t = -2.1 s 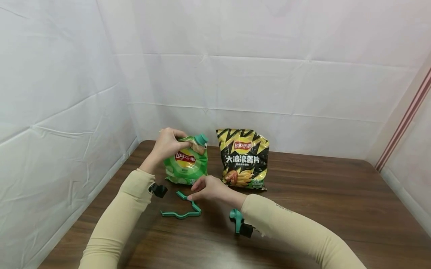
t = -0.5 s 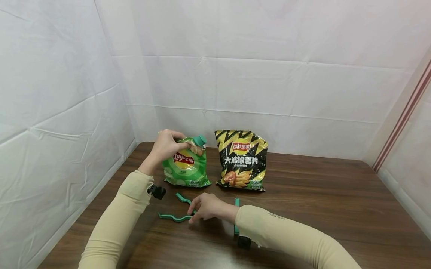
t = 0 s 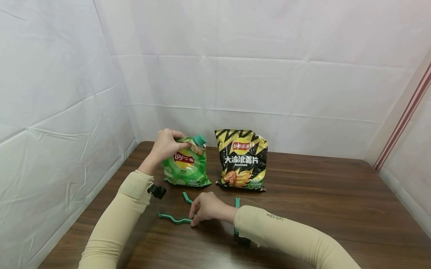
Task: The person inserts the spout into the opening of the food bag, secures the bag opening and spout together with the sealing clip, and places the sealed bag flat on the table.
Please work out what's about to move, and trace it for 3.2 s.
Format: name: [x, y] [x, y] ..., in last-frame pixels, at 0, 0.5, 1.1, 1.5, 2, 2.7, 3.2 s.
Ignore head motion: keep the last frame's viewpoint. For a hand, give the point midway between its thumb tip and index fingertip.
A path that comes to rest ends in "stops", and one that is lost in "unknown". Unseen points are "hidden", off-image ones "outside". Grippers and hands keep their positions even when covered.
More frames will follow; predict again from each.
teal sealing clip: [183, 213] [185, 209] [186, 204] [191, 199] [203, 183] [213, 163] [209, 155]
right hand: [189, 217] [192, 211] [197, 205] [204, 202] [215, 189] [224, 174] [219, 167]

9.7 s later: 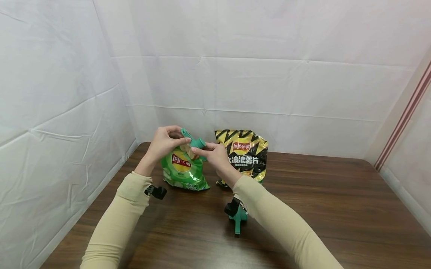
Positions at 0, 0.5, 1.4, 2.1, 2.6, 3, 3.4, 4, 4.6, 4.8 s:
left hand: [187, 138] [186, 135] [184, 131] [184, 134] [186, 133] [176, 131] [164, 132] [162, 145] [161, 158] [159, 158]
right hand: [192, 145] [191, 146] [192, 146] [192, 146] [192, 147] [193, 151] [196, 156] [194, 164] stops

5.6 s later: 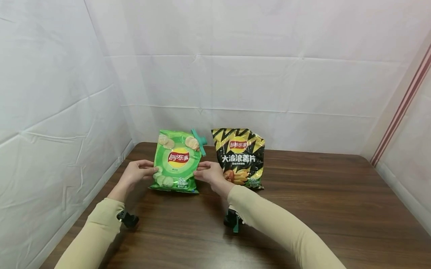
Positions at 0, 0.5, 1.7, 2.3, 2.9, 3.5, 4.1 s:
teal sealing clip: [199, 142] [200, 146] [200, 152] stops
teal capped spout: [203, 140] [203, 145] [203, 153] stops
left hand: [157, 165] [156, 165] [157, 161] [155, 155] [171, 147] [195, 152] [211, 163]
right hand: [193, 166] [193, 166] [193, 169] [192, 167] [202, 164] [219, 168] [233, 177]

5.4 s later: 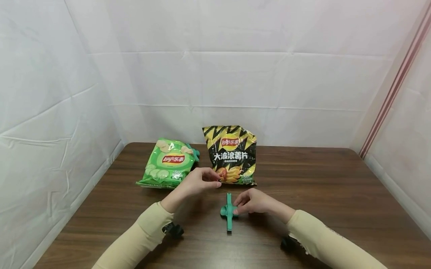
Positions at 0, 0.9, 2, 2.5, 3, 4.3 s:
teal sealing clip: [229, 212] [231, 207] [233, 192] [236, 185] [235, 179] [234, 176]
teal capped spout: [233, 211] [234, 207] [235, 187] [237, 180] [236, 173] [239, 169]
left hand: [216, 179] [217, 176] [220, 173] [220, 172] [217, 170] [217, 166]
right hand: [229, 205] [231, 202] [229, 181] [231, 173] [232, 164] [232, 168]

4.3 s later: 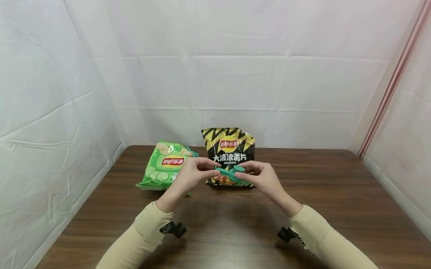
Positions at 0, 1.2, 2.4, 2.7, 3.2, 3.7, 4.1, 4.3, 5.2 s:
teal sealing clip: [231, 176] [231, 177] [229, 181] [229, 186] [230, 196] [234, 206] [235, 209] [235, 210] [237, 213]
teal capped spout: [238, 170] [237, 172] [234, 174] [233, 180] [231, 188] [232, 188] [236, 185] [240, 182] [248, 177]
left hand: [216, 167] [212, 171] [214, 178] [212, 182] [212, 189] [213, 197] [215, 202] [214, 205] [212, 208]
right hand: [231, 169] [230, 170] [227, 173] [226, 178] [225, 185] [228, 182] [233, 178] [237, 176] [247, 171]

